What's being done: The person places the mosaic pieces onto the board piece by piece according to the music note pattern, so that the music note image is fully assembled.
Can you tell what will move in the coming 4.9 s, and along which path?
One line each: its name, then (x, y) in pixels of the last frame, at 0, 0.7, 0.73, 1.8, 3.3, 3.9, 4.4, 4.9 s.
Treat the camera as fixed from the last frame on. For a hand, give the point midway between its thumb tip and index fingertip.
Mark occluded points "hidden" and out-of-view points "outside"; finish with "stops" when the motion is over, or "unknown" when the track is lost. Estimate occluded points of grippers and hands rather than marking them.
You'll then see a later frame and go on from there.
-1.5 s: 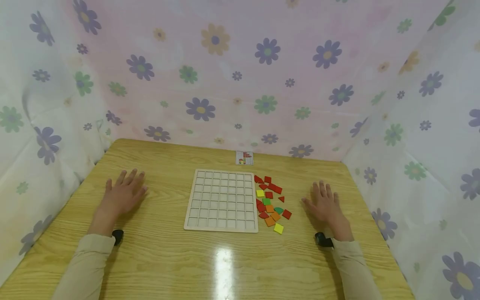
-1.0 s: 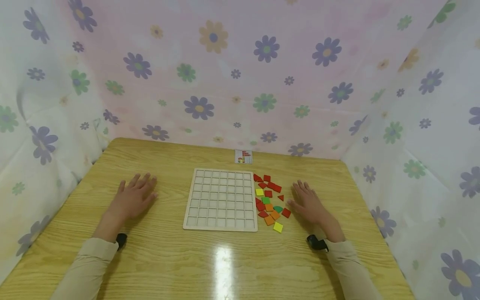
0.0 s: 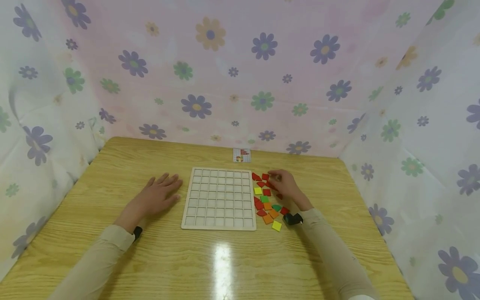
red square mosaic tile: (265, 177) (266, 176) (266, 176) (266, 176) (244, 184) (239, 187) (233, 186) (227, 180)
right hand: (273, 177) (272, 177) (272, 177) (271, 177) (251, 186) (244, 188) (239, 187) (233, 179)

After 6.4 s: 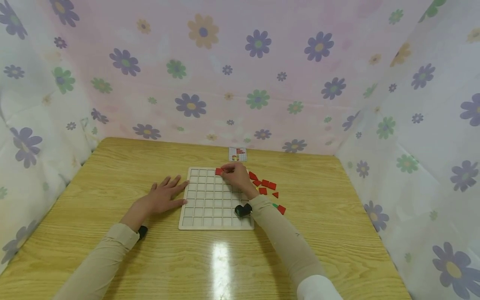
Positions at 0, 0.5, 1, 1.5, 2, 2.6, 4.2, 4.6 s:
right hand: (225, 171) (225, 172) (225, 173) (224, 173) (225, 172) (237, 166) (260, 178) (260, 175)

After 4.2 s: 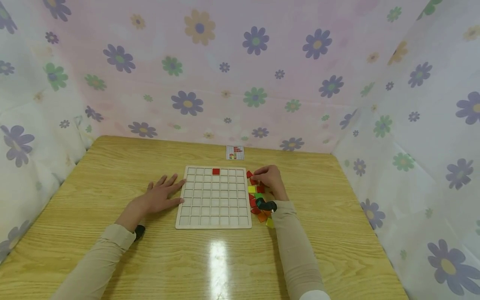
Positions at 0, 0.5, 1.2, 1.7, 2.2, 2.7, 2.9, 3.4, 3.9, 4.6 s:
red triangle mosaic tile: (253, 177) (253, 175) (242, 173) (233, 174) (230, 174) (226, 172) stops
right hand: (258, 176) (257, 174) (244, 176) (237, 173) (233, 174) (229, 172) stops

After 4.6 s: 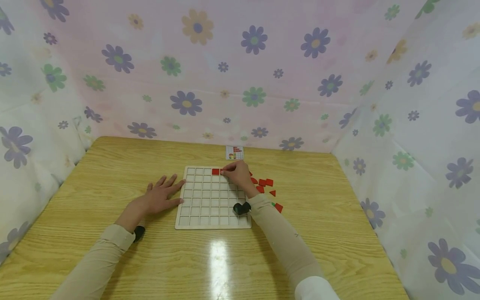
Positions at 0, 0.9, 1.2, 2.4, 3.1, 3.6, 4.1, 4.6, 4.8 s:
right hand: (226, 172) (226, 172) (226, 172) (232, 162) (271, 178) (273, 183) (273, 182) (273, 180) (269, 178)

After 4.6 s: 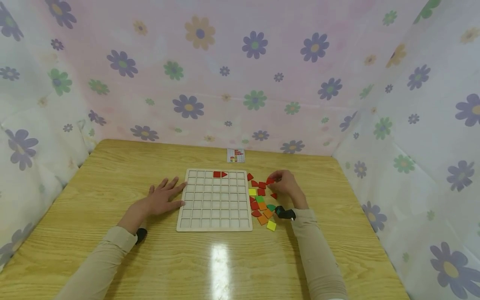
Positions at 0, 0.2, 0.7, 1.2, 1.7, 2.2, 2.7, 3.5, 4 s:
red square mosaic tile: (270, 181) (267, 180) (246, 181) (228, 183) (219, 180) stops
right hand: (273, 183) (270, 181) (251, 182) (232, 183) (225, 181) stops

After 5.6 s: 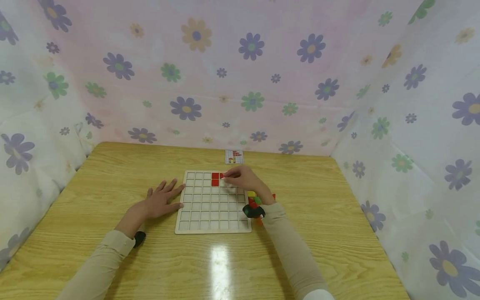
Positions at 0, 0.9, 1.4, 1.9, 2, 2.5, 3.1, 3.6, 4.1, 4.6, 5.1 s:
red square mosaic tile: hidden (259, 186) (258, 186) (257, 186) (256, 186) (251, 185) (236, 184) (227, 184) (225, 182) stops
right hand: (229, 179) (262, 185) (262, 186) (261, 186) (260, 186) (256, 184) (240, 184) (232, 184) (230, 182) stops

